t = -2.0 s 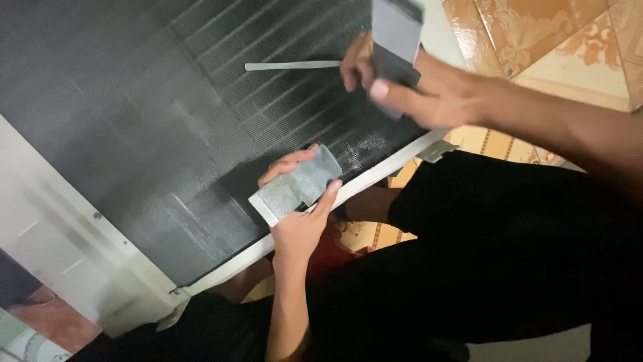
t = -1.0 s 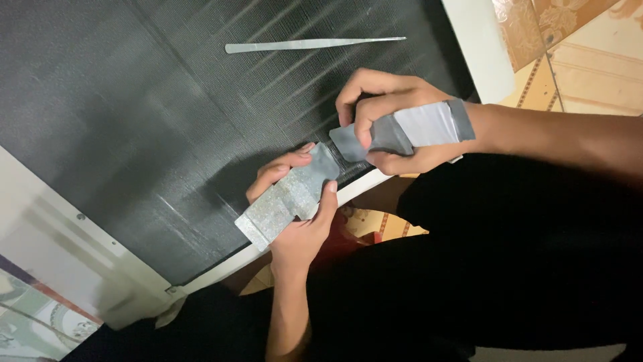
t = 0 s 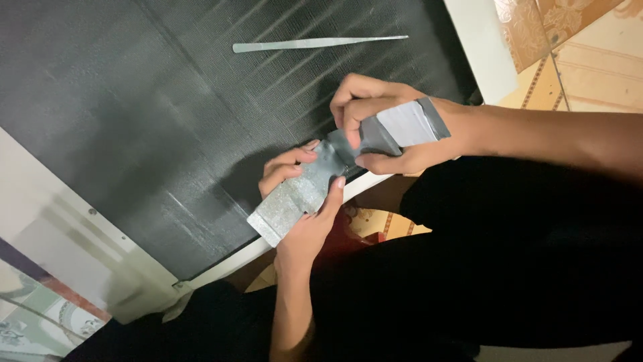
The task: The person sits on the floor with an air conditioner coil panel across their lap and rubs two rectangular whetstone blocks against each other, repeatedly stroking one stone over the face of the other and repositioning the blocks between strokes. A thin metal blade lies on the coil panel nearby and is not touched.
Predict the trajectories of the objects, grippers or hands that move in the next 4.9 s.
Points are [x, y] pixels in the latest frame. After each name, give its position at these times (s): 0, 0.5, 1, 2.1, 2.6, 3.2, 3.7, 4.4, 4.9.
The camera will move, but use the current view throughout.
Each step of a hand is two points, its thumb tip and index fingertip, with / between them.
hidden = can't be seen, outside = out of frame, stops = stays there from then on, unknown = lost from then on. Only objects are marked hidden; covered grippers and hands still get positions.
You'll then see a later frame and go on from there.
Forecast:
speckled galvanized bent metal plate: [297, 195] [302, 195] [312, 191] stops
smooth blue-gray bent metal plate: [387, 131] [386, 131] [381, 133] [390, 129] [391, 131] [393, 139] [395, 147] [391, 145] [385, 140]
left hand: [342, 179]/[298, 168] [344, 181]/[303, 163] [360, 185]/[316, 148] [351, 186]/[311, 164] [353, 190]/[310, 164] [361, 194]/[318, 161] [358, 191]/[318, 158] [357, 182]/[323, 156] [357, 181]/[325, 156]
right hand: [369, 162]/[363, 151] [371, 163]/[365, 150] [355, 168]/[357, 149] [365, 185]/[368, 152] [370, 187]/[371, 154] [374, 196]/[376, 160] [380, 200]/[380, 163] [369, 202]/[372, 160] [361, 186]/[358, 160]

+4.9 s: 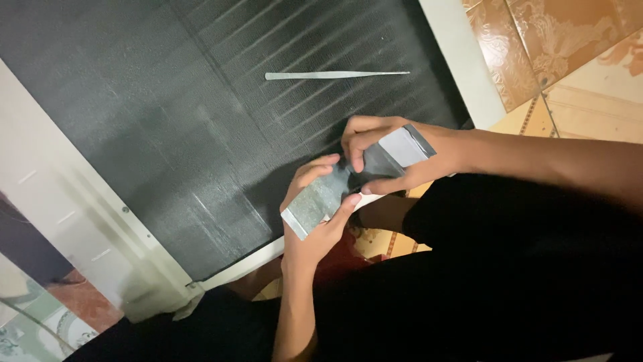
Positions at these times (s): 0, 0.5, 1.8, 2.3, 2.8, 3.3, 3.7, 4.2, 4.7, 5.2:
smooth blue-gray bent metal plate: [387, 156] [388, 151] [392, 149] [396, 152] [398, 151] [393, 150] [392, 148] stops
right hand: [365, 196]/[364, 173] [367, 191]/[362, 171] [366, 189]/[361, 169] [372, 199]/[366, 164] [367, 196]/[367, 159] [367, 196]/[364, 156] [363, 195]/[365, 158] [359, 191]/[367, 156] [357, 184]/[370, 152] [358, 186]/[372, 152]

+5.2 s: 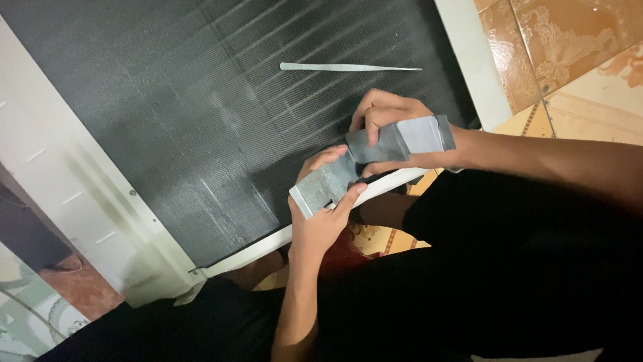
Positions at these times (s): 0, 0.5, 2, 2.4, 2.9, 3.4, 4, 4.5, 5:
speckled galvanized bent metal plate: [325, 183] [324, 183] [325, 185] [323, 184] [323, 182] [325, 178] [317, 181] [265, 187] [273, 185]
smooth blue-gray bent metal plate: [400, 140] [395, 144] [399, 100] [396, 98] [393, 99] [391, 99] [395, 94] [391, 99] [395, 114]
left hand: [367, 182]/[341, 155] [367, 182]/[342, 158] [364, 187]/[339, 158] [363, 185]/[337, 153] [366, 183]/[337, 152] [367, 182]/[342, 151] [361, 182]/[336, 149] [303, 173]/[282, 152] [308, 174]/[289, 153]
right hand: [363, 179]/[378, 147] [356, 176]/[377, 149] [359, 131]/[365, 105] [360, 132]/[363, 107] [360, 132]/[361, 110] [360, 136]/[359, 111] [358, 124]/[353, 103] [361, 125]/[356, 103] [365, 143]/[374, 122]

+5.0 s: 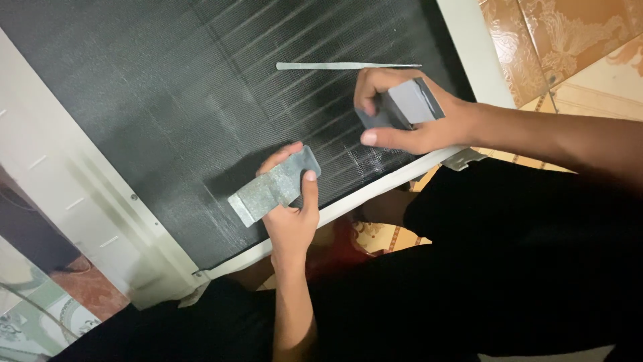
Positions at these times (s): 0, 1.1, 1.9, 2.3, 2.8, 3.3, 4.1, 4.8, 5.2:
speckled galvanized bent metal plate: [274, 186] [334, 187] [347, 185] [349, 187] [353, 186] [355, 185] [359, 186] [357, 188] [341, 189]
smooth blue-gray bent metal plate: [398, 109] [446, 111] [453, 114] [453, 116] [452, 116] [451, 116] [452, 119] [445, 117] [456, 106]
left hand: [310, 173]/[289, 153] [377, 199]/[340, 169] [388, 196]/[353, 164] [392, 197]/[354, 160] [396, 195]/[357, 166] [396, 195]/[360, 165] [397, 192]/[369, 160] [394, 191]/[365, 163] [384, 188]/[344, 162]
right hand: [367, 140]/[376, 118] [453, 124]/[433, 111] [455, 129]/[436, 116] [457, 131]/[435, 115] [455, 130]/[434, 116] [453, 132]/[434, 118] [458, 138]/[436, 122] [450, 137]/[427, 118] [455, 119]/[439, 100]

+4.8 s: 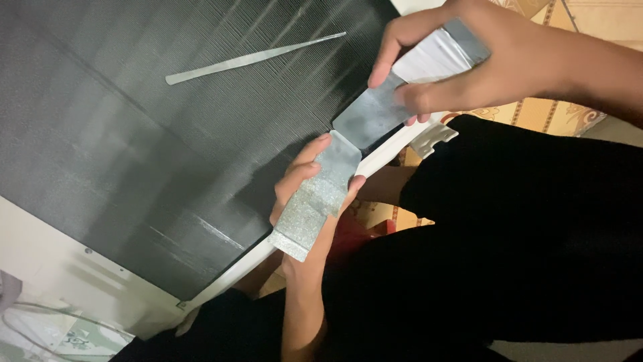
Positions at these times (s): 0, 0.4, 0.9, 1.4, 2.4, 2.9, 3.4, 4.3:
speckled galvanized bent metal plate: [318, 194] [297, 201] [260, 212] [264, 211] [171, 236] [146, 243] [180, 235] [208, 237]
smooth blue-gray bent metal plate: [408, 84] [419, 66] [467, 54] [448, 84] [399, 81] [424, 142] [442, 188] [286, 176]
left hand: [366, 184]/[316, 167] [351, 185]/[291, 172] [304, 185]/[239, 175] [308, 184]/[237, 177] [196, 210]/[148, 216] [162, 228]/[133, 211] [205, 235]/[179, 219] [239, 212]/[210, 211]
right hand: [418, 109]/[386, 89] [421, 83]/[395, 63] [453, 77]/[443, 68] [418, 115]/[419, 96] [398, 96]/[371, 95] unknown

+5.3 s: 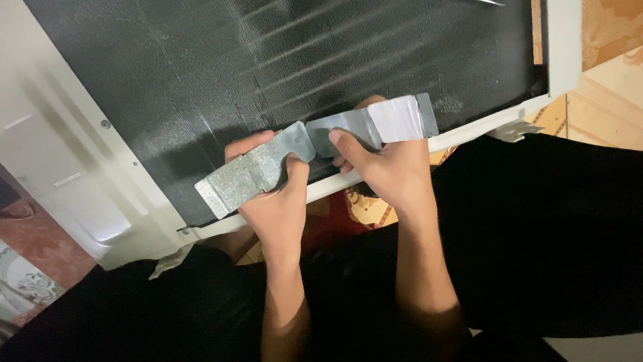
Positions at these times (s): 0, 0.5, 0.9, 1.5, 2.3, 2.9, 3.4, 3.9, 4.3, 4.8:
speckled galvanized bent metal plate: [255, 170] [256, 170] [259, 169] [260, 170] [202, 189] [218, 176] [217, 177] [220, 178] [226, 185] [231, 187]
smooth blue-gray bent metal plate: [372, 127] [374, 126] [371, 125] [369, 120] [406, 123] [327, 145] [324, 141] [324, 142] [328, 150] [329, 152]
left hand: [291, 159]/[271, 140] [293, 158]/[273, 140] [294, 159]/[275, 140] [292, 163]/[276, 148] [238, 176]/[214, 156] [250, 174]/[237, 151] [250, 174]/[237, 153] [247, 174]/[236, 155] [257, 183]/[245, 162] [258, 185]/[247, 165]
right hand: [338, 130]/[339, 129] [336, 132]/[340, 133] [336, 133]/[341, 133] [338, 131]/[345, 124] [373, 116]/[378, 98] [303, 153]/[300, 132] [304, 153]/[298, 131] [301, 153]/[295, 132] [307, 159]/[303, 141] [305, 164]/[303, 144]

